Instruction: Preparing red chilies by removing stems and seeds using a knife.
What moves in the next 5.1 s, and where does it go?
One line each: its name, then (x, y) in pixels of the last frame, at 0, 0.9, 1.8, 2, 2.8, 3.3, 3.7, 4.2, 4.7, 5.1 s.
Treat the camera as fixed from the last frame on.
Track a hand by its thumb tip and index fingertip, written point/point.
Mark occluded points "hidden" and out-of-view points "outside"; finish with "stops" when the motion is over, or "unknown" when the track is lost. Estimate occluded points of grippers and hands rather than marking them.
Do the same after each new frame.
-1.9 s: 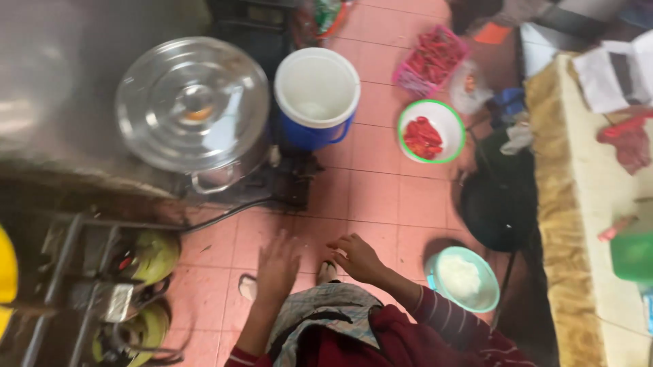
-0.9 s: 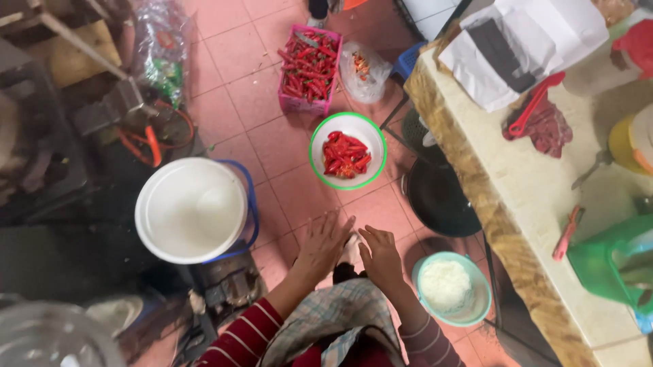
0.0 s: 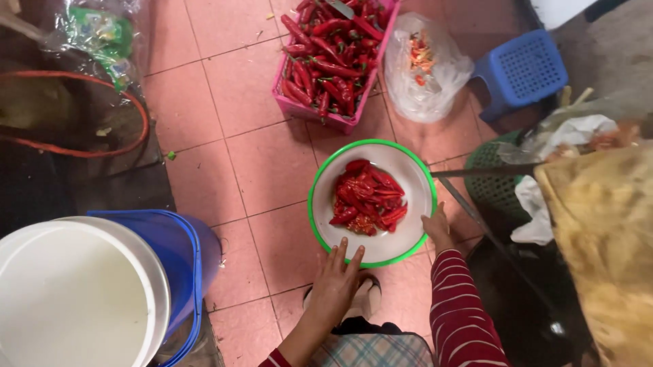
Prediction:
white bowl with green rim: (371, 203) (280, 210) (280, 210) (280, 210) (280, 210) (280, 210) (280, 210) (291, 235) (319, 225) (319, 225)
pink basket of red chilies: (335, 56) (335, 56) (335, 56) (335, 56) (335, 56) (335, 56) (312, 80) (293, 99) stops
red-handled knife: (352, 17) (352, 17) (352, 17) (352, 17) (352, 17) (352, 17) (352, 17) (352, 17) (296, 53) (298, 23)
clear plastic bag of chili scraps: (423, 67) (423, 67) (423, 67) (423, 67) (423, 67) (423, 67) (423, 67) (423, 67) (423, 67) (403, 85)
left hand: (362, 279)/(361, 246) outside/(460, 316) outside outside outside (437, 30)/(399, 62) (342, 158)/(324, 174) (328, 187)/(321, 190) (357, 137)/(355, 148) (379, 78)/(363, 72)
right hand: (423, 214)/(445, 198) outside/(522, 353) outside outside outside outside (339, 24)/(332, 12) (287, 38)/(277, 28) (294, 54)/(277, 45) (300, 28)/(275, 14)

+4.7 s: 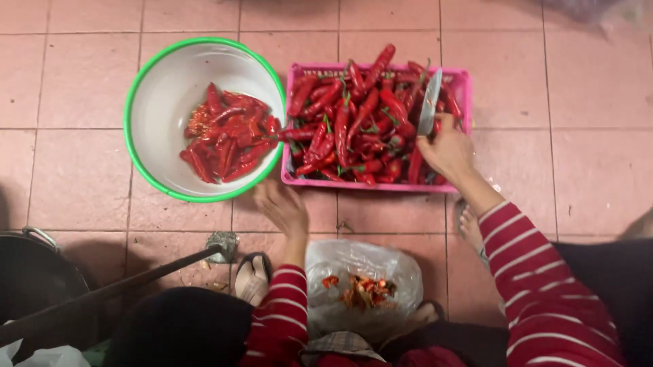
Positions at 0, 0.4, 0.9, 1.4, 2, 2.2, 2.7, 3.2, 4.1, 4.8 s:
red-handled knife: (423, 135) (459, 137) (425, 247) (411, 230) (447, 133) (416, 141) (464, 191) (393, 286) (400, 245) (377, 252)
clear plastic bag of chili scraps: (363, 288) (356, 279) (362, 241) (356, 241) (357, 241) (356, 240) (340, 242) stops
red chili pepper: hidden hidden hidden hidden hidden hidden (422, 173) (360, 245) (372, 241) (347, 230)
left hand: (288, 190)/(272, 180) (373, 251)/(386, 233) (365, 220)/(360, 199) (354, 238)/(353, 226) (352, 256)/(365, 249) (345, 280)/(362, 268) (341, 232)/(352, 213) (365, 231)/(368, 227) (366, 250)/(368, 241) (349, 225)/(353, 214)
right hand: (424, 136)/(442, 115) (455, 146)/(482, 110) (411, 250)/(409, 239) (400, 225)/(394, 215) (435, 142)/(429, 136) (406, 155)/(411, 143) (443, 178)/(446, 176) (373, 285)/(375, 278) (382, 240)/(381, 245) (368, 247)/(370, 235)

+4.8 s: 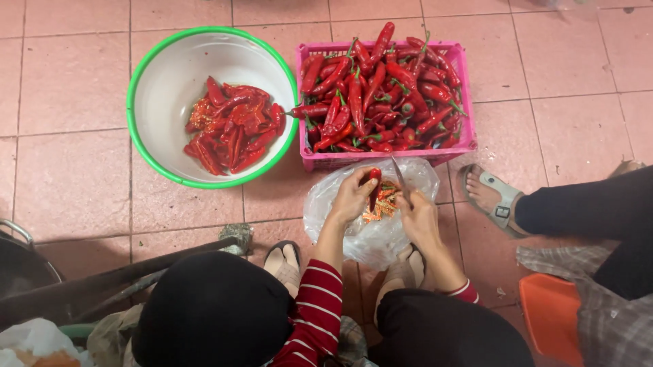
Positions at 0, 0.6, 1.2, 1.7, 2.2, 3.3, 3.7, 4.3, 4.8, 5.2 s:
red-handled knife: (408, 201) (382, 191) (378, 188) (373, 207) (369, 207) (368, 211) (375, 204) (382, 202) (370, 213) (377, 211)
red chili pepper: (374, 186) (359, 188) (362, 250) (326, 256) (309, 223) (329, 211) (339, 209) (333, 209) (329, 206) (330, 198)
left hand: (376, 180)/(378, 170) (367, 178)/(369, 170) (360, 187)/(361, 174) (338, 191)/(339, 179) (331, 189)/(332, 180) (348, 198)/(343, 198) (344, 203)/(339, 200) (341, 205)/(340, 188) (347, 197)/(334, 183) (341, 198)/(326, 183)
right hand: (399, 196)/(398, 186) (379, 190)/(381, 177) (371, 189)/(375, 181) (372, 209)/(377, 199) (365, 208)/(375, 204) (354, 208)/(357, 198) (367, 199)/(368, 199) (375, 192)/(372, 183) (353, 213)/(351, 190) (375, 191)/(371, 181)

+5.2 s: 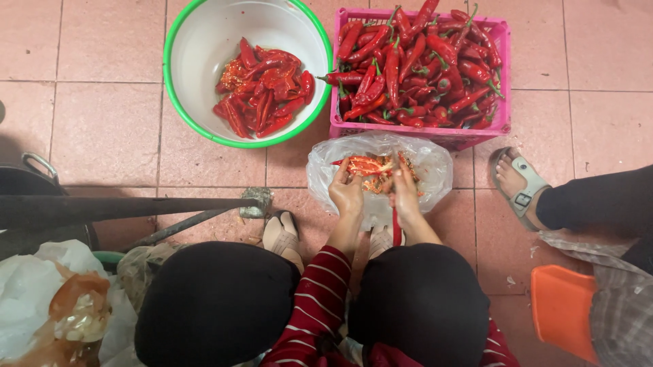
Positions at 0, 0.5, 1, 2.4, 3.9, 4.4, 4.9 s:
red-handled knife: (396, 192) (454, 150) (467, 112) (395, 186) (398, 180) (388, 183) (387, 182)
red chili pepper: (361, 165) (293, 98) (293, 98) hidden hidden hidden hidden
red chili pepper: hidden hidden (451, 109) (375, 179) (359, 184) (374, 182) (369, 175)
left hand: (361, 174)/(348, 158) (299, 115)/(276, 108) (305, 142)/(289, 140) (384, 185)/(379, 173) (364, 168)/(367, 165) (375, 171)/(370, 158) (373, 168)/(373, 160)
right hand: (396, 171)/(393, 162) (436, 150)/(442, 144) (456, 112)/(466, 109) (391, 189)/(389, 168) (387, 183)/(392, 166) (383, 183)/(388, 172) (382, 182)/(389, 176)

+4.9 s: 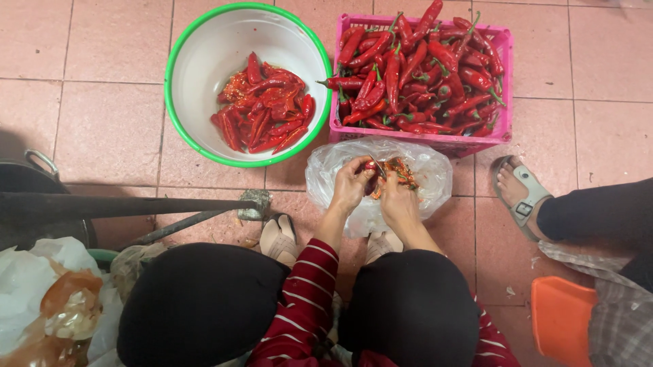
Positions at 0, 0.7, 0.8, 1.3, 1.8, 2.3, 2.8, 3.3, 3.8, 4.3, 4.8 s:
red-handled knife: (388, 183) (391, 197) (387, 200) (407, 179) (408, 189) (410, 187) (414, 183) (407, 194) (410, 188) (409, 190) (409, 196)
red chili pepper: (369, 176) (370, 170) (370, 169) (392, 156) (382, 171) (375, 175) (378, 179) (372, 175) (376, 174) (378, 175) (374, 183)
left hand: (373, 170)/(374, 161) (372, 166)/(374, 158) (372, 166)/(373, 157) (383, 171)/(383, 158) (374, 168)/(371, 159) (371, 178)/(382, 154) (379, 175)/(385, 161) (362, 176)/(370, 151) (365, 176)/(378, 161) (368, 176)/(383, 161) (364, 181)/(378, 166)
right hand: (382, 184)/(389, 178) (387, 200)/(395, 195) (384, 202)/(392, 197) (405, 160)/(397, 168) (392, 177)/(393, 171) (399, 183)/(401, 181) (405, 182)/(410, 179) (400, 192)/(407, 191) (399, 187)/(408, 188) (398, 190)/(396, 185) (398, 197)/(406, 195)

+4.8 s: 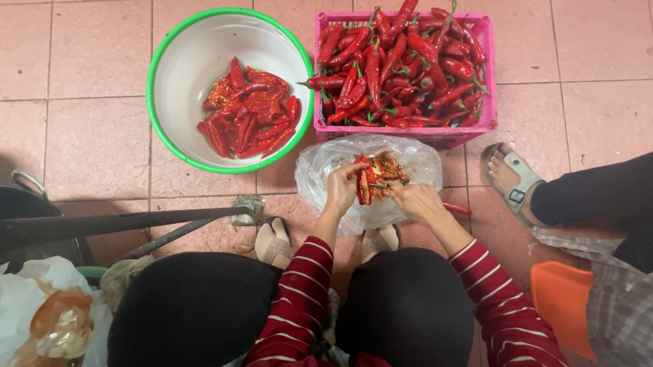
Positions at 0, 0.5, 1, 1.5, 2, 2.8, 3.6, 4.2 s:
white bowl with green rim: (231, 91) (231, 91) (231, 91) (231, 91) (231, 91) (228, 104) stops
red-handled knife: (400, 192) (385, 184) (387, 185) (388, 191) (412, 180) (451, 82) (410, 181) (385, 181)
red chili pepper: (364, 180) (358, 167) (360, 166) (342, 162) (252, 114) hidden hidden hidden
red chili pepper: hidden hidden hidden hidden hidden (487, 117) (364, 181) (359, 169)
left hand: (354, 180)/(367, 164) (361, 176)/(354, 153) (367, 173)/(354, 154) (342, 172)/(324, 154) (292, 137)/(264, 128) (304, 148)/(286, 139) (375, 185)/(380, 174) (365, 169)/(363, 158)
right hand: (389, 194)/(397, 191) (376, 181)/(376, 161) (378, 174)/(379, 162) (394, 168)/(390, 158) (398, 178)/(406, 181) (445, 78)/(445, 76) (393, 169)/(391, 173) (380, 183)/(384, 169)

